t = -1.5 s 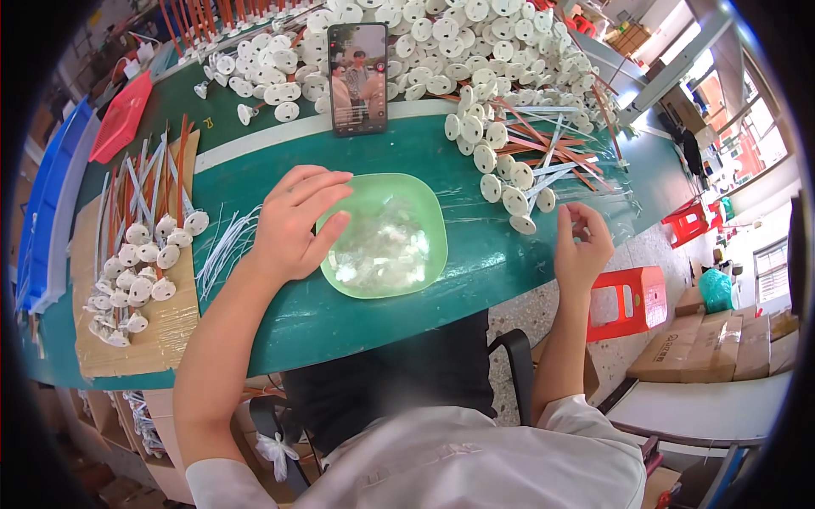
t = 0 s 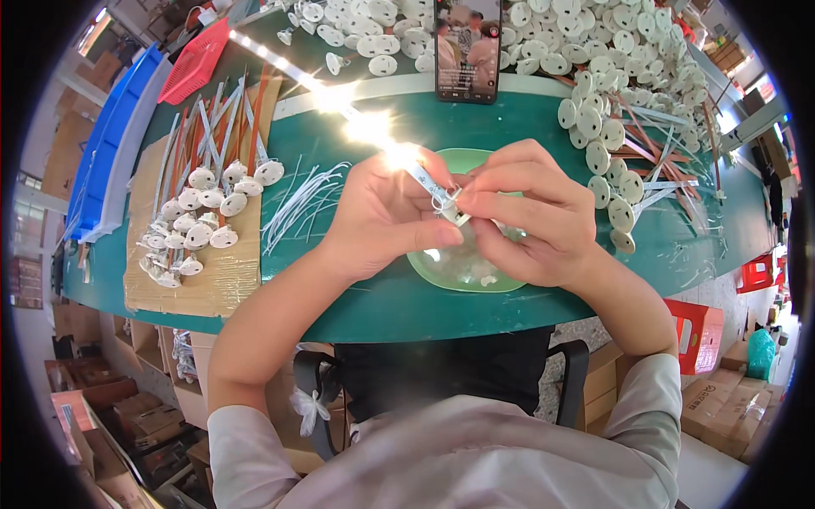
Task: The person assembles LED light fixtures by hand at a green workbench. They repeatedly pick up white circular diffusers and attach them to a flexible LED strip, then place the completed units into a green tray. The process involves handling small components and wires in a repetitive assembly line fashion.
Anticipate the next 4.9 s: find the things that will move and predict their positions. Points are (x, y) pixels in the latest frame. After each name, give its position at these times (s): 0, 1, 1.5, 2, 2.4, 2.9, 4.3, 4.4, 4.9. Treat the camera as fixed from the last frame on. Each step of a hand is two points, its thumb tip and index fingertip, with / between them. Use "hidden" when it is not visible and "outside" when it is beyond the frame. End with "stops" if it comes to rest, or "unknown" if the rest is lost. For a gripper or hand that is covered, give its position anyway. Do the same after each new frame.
LED strip with white round base: (357, 122) (313, 155) (307, 154) (316, 165) (344, 188) (340, 187) hidden hidden hidden
left hand: (449, 238)/(446, 176) (441, 215)/(433, 133) (441, 213)/(435, 141) (443, 221)/(439, 145) (452, 223)/(433, 144) (457, 223)/(442, 150) (171, 160)/(163, 138) (153, 196)/(148, 192) (292, 107)/(278, 106)
right hand: (471, 214)/(463, 204) (468, 242)/(459, 221) (483, 172)/(474, 164) (491, 165)/(488, 146) (481, 199)/(487, 188) (468, 207)/(464, 190) (566, 222)/(574, 219) (645, 215)/(656, 217) (623, 197)/(646, 183)

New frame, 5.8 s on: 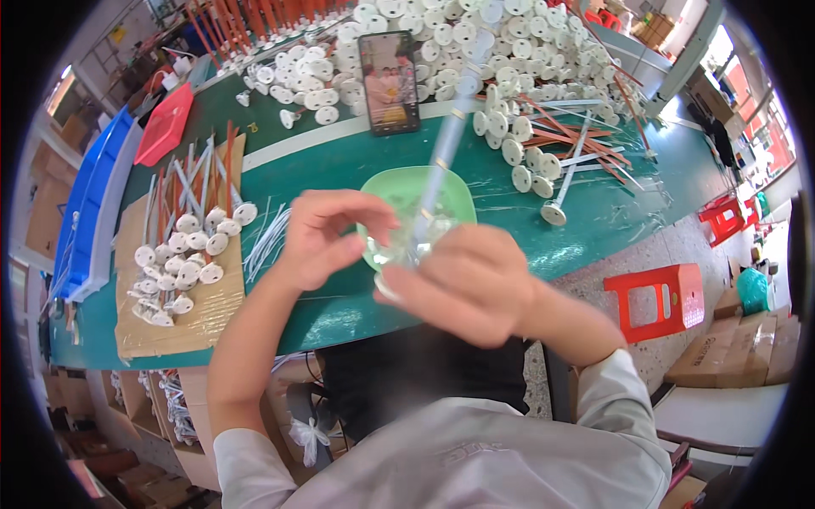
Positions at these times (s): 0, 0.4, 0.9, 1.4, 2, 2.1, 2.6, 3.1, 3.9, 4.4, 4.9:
LED strip with white round base: (443, 159) (307, 138) (344, 137) (302, 151) (263, 203) (272, 215) (269, 214) (268, 210) (258, 244) stops
left hand: (367, 243)/(387, 214) (357, 213)/(383, 185) (364, 227)/(389, 194) (367, 229)/(369, 167) (366, 219)/(334, 157) (367, 223)/(341, 158) (374, 228)/(362, 175) (376, 223)/(366, 177) (398, 248)/(397, 208) stops
right hand: (404, 282)/(399, 275) (381, 217)/(371, 194) (393, 213)/(388, 194) (391, 212)/(377, 193) (400, 218)/(387, 196) (404, 239)/(390, 223) (408, 240)/(404, 234) (401, 210)/(397, 212) (403, 193)/(395, 187) (406, 198)/(396, 192) (403, 197)/(395, 194)

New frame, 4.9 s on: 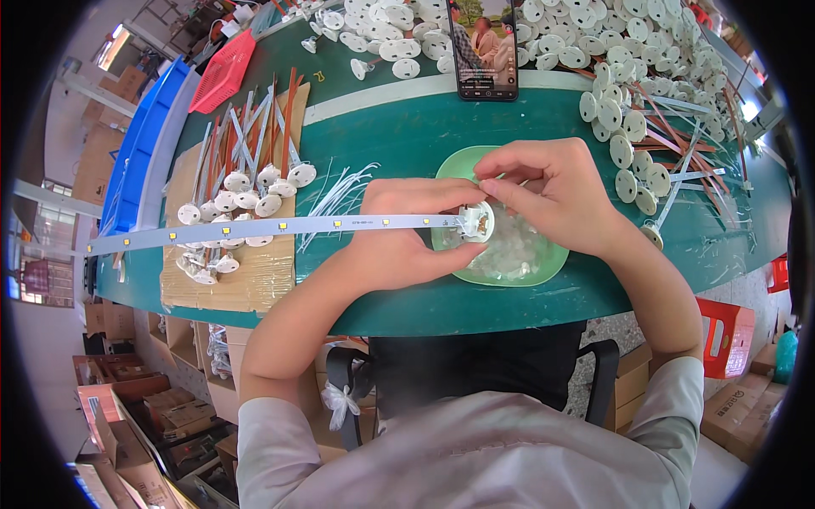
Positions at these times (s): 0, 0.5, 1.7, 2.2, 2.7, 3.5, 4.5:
LED strip with white round base: (303, 224) (314, 231) (345, 199) (312, 119) hidden hidden hidden
LED strip with white round base: (680, 174) (680, 174) (680, 174) (680, 174) (680, 174) (680, 174) (474, 184)
left hand: (476, 245)/(480, 202) (470, 234)/(475, 183) (455, 234)/(456, 148) (422, 176)/(389, 99) (252, 161)/(223, 165) (454, 155)/(461, 143) (416, 139)/(441, 160)
right hand: (492, 182)/(483, 176) (502, 173)/(500, 168) (480, 211)/(477, 199) (480, 192)/(482, 183) (476, 195)/(479, 192) (618, 204)/(627, 183) (421, 304)/(405, 289)

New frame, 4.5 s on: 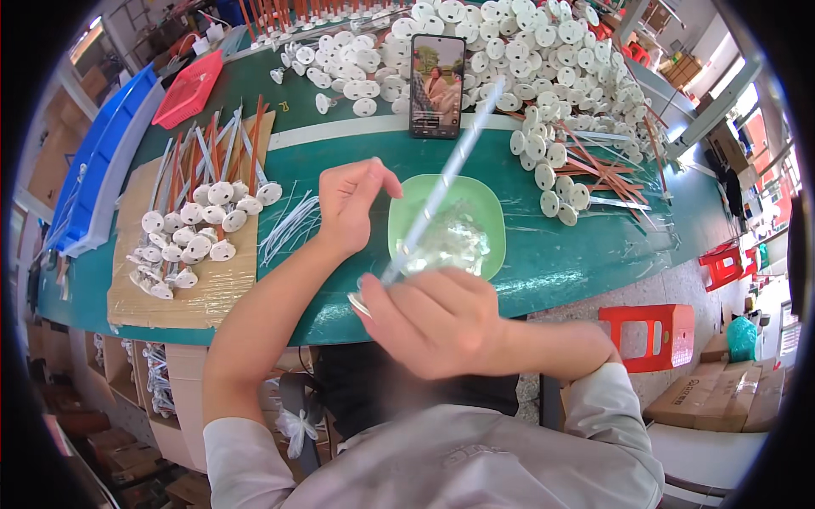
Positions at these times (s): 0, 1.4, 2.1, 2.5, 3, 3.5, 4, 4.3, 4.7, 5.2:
LED strip with white round base: (439, 191) (375, 128) (323, 182) (325, 184) (327, 184) (313, 195) (309, 198) (311, 200) (311, 201) (335, 192)
left hand: (378, 166)/(395, 186) (410, 213)/(411, 165) (400, 202)/(397, 155) (406, 203)/(403, 159) (405, 206)/(403, 161) (422, 248)/(432, 186) (422, 238)/(427, 178) (422, 237)/(427, 176) (422, 238)/(428, 176) (416, 216)/(412, 163)
right hand: (386, 302)/(377, 283) (435, 206)/(428, 189) (440, 248)/(430, 243) (438, 228)/(436, 218) (439, 245)/(431, 240) (443, 179)/(439, 185) (441, 180)/(434, 177) (440, 181)/(434, 178) (441, 182)/(437, 178) (443, 195)/(445, 189)

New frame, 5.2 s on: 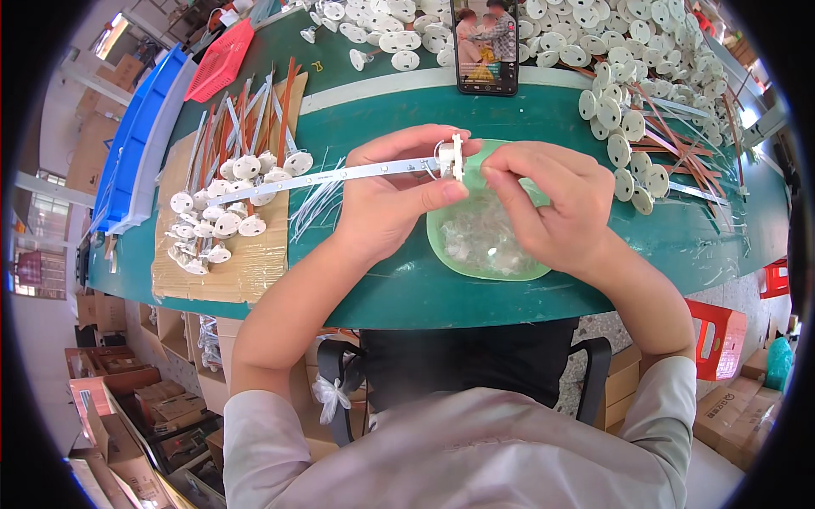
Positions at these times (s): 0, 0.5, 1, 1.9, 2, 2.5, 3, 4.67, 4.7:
LED strip with white round base: (341, 174) (345, 170) (355, 160) (353, 155) (358, 142) (328, 67) hidden hidden hidden
left hand: (458, 193)/(454, 127) (446, 197)/(448, 131) (452, 187)/(448, 137) (453, 196)/(458, 139) (457, 194)/(462, 140) (432, 152)/(425, 92) (258, 163)/(234, 161) (459, 227)/(460, 208) (459, 227)/(461, 207)
right hand: (492, 168)/(494, 163) (489, 181)/(489, 171) (489, 190)/(482, 170) (491, 188)/(485, 172) (490, 187)/(482, 178) (478, 175)/(487, 163) (486, 166)/(517, 183) (475, 227)/(466, 232) (475, 228)/(466, 233)

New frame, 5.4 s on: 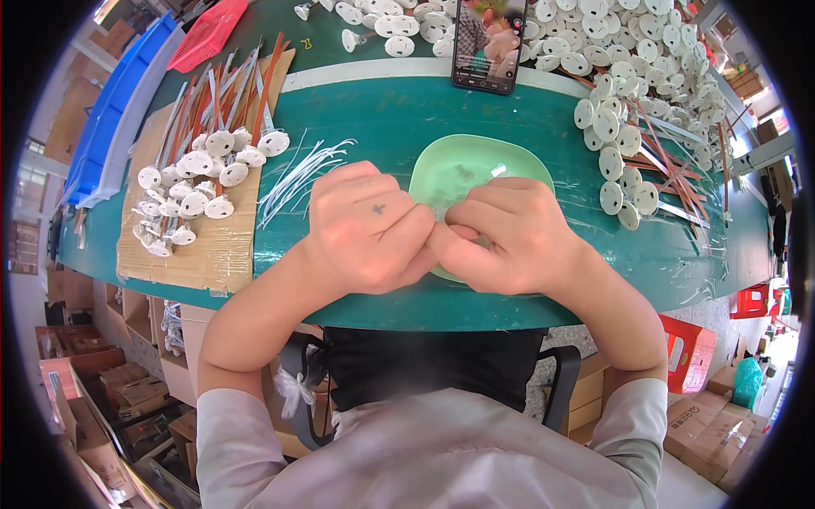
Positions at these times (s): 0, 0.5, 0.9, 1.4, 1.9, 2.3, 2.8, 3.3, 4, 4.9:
LED strip with white round base: (676, 211) (676, 211) (676, 211) (676, 211) (676, 211) (676, 211) (676, 211) (676, 211) (344, 85) (348, 98)
left hand: (414, 230)/(414, 212) (420, 229)/(406, 225) (418, 229)/(406, 226) (418, 232)/(411, 232) (417, 229)/(412, 226) (417, 229)/(412, 225) (437, 192)/(423, 177) (448, 207)/(434, 202) (411, 196)/(448, 155) (428, 240)/(444, 159)
right hand: (451, 234)/(458, 242) (449, 240)/(454, 242) (451, 239)/(456, 241) (453, 245)/(460, 249) (456, 236)/(463, 244) (455, 235)/(461, 240) (521, 183)/(523, 175) (648, 196)/(659, 192) (456, 209)/(433, 190) (462, 214)/(456, 179)

